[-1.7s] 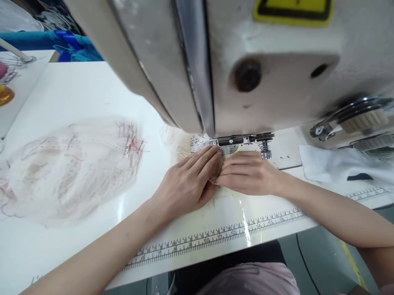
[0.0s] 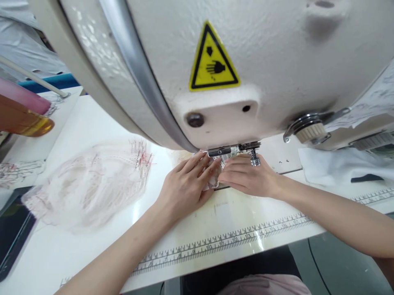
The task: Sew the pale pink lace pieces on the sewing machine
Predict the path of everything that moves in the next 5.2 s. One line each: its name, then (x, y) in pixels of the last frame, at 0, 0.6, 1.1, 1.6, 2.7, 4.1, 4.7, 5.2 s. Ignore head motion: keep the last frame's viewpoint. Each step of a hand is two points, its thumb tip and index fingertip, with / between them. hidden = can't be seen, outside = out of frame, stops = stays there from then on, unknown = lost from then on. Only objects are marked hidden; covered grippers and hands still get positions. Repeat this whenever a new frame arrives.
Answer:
pale pink lace piece: (202, 162) (200, 161) (196, 157) (193, 156) (187, 153) (182, 151) (180, 146) (184, 143)
left hand: (213, 182)/(221, 161) (215, 182)/(223, 160) (213, 181)/(219, 175) (207, 176)/(214, 170) (212, 179)/(218, 161) (213, 175)/(216, 158) (211, 173)/(215, 154) (212, 176)/(213, 161)
right hand: (226, 173)/(225, 180) (226, 167)/(226, 166) (224, 174)/(220, 178) (220, 172)/(215, 180) (224, 161)/(217, 161) (224, 168)/(219, 161) (223, 167)/(218, 156) (228, 160)/(228, 156)

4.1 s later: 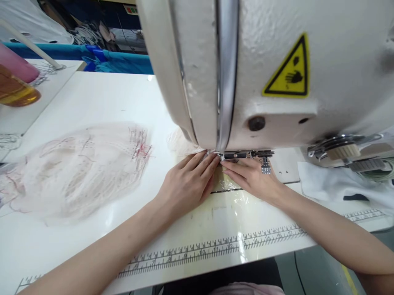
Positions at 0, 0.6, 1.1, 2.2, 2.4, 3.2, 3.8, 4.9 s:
pale pink lace piece: (79, 172) (79, 172) (79, 172) (166, 220) (194, 235) (217, 202) (214, 192) (219, 192)
right hand: (227, 171)/(222, 164) (226, 170)/(222, 158) (233, 164)/(232, 160) (235, 161)/(232, 162) (238, 156)/(234, 158) (239, 167)/(224, 164) (236, 165)/(223, 158) (243, 162)/(227, 160)

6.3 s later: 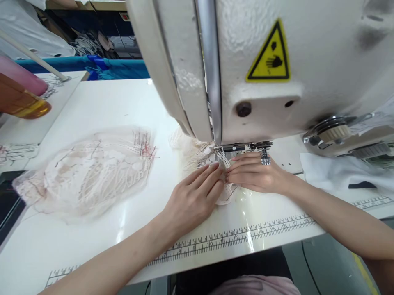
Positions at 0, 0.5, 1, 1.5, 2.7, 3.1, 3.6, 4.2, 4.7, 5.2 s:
pale pink lace piece: (211, 166) (212, 166) (210, 163) (204, 159) (204, 158) (201, 155) (199, 154) (198, 152) stops
left hand: (216, 187)/(223, 183) (220, 187)/(221, 181) (221, 184)/(228, 171) (217, 183)/(218, 177) (217, 179)/(225, 161) (219, 178)/(225, 161) (217, 174)/(224, 168) (211, 172)/(216, 168) (211, 173)/(220, 158) (217, 174)/(223, 159)
right hand: (232, 183)/(229, 182) (233, 178)/(227, 180) (235, 171)/(230, 170) (226, 176)/(222, 179) (236, 164)/(227, 166) (239, 159)/(232, 163) (238, 160)/(228, 162) (229, 169)/(220, 173) (234, 166)/(224, 172) (240, 161)/(227, 162)

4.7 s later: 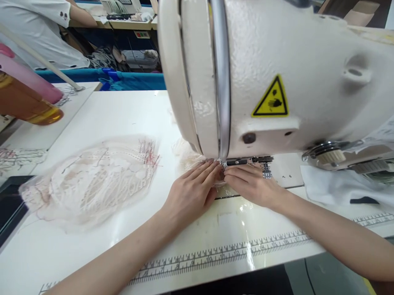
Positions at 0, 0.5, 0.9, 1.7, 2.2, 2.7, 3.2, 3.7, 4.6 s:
pale pink lace piece: (200, 164) (199, 163) (200, 163) (197, 159) (195, 156) (195, 157) (193, 156) stops
left hand: (213, 184)/(222, 168) (218, 184)/(225, 170) (220, 187)/(230, 174) (215, 185)/(221, 171) (216, 184)/(221, 170) (218, 186)/(223, 170) (220, 181)/(224, 166) (220, 185)/(224, 170) (221, 181)/(222, 166)
right hand: (235, 177)/(225, 182) (241, 172)/(228, 173) (237, 170)/(225, 171) (233, 177)/(223, 180) (235, 176)/(222, 180) (236, 171)/(228, 173) (234, 166)/(226, 167) (232, 179)/(227, 169) (228, 180)/(223, 164)

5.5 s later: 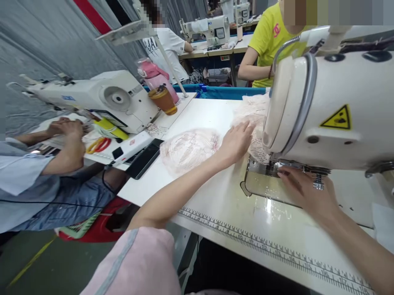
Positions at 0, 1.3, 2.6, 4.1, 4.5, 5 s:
pale pink lace piece: (190, 150) (256, 192) (257, 183) (256, 173) stops
left hand: (247, 137)/(253, 128) (265, 189)/(274, 175) (263, 181)/(271, 169) (259, 179)/(275, 173) (256, 179)/(273, 174) (251, 178)/(271, 172)
right hand: (283, 176)/(282, 168) (286, 180)/(274, 180) (286, 177)/(276, 176) (284, 180)/(273, 184) (275, 183)/(264, 187) (275, 181)/(264, 184)

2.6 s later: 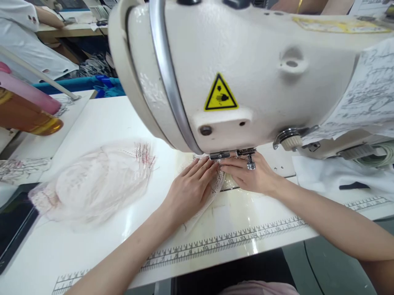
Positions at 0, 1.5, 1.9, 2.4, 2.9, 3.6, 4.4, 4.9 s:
pale pink lace piece: (208, 185) (203, 174) (204, 173) (206, 174) (202, 171) (199, 166) (195, 161) (195, 160)
left hand: (212, 180)/(218, 164) (207, 181)/(221, 167) (205, 181)/(220, 168) (200, 182)/(218, 166) (206, 183)/(219, 165) (205, 185)/(218, 170) (206, 182)/(213, 166) (211, 181)/(213, 165)
right hand: (232, 167)/(223, 170) (232, 170)/(223, 178) (226, 176)/(217, 185) (225, 175)/(216, 181) (229, 169)/(225, 174) (227, 170)/(218, 173) (226, 172)/(216, 177) (231, 168)/(221, 171)

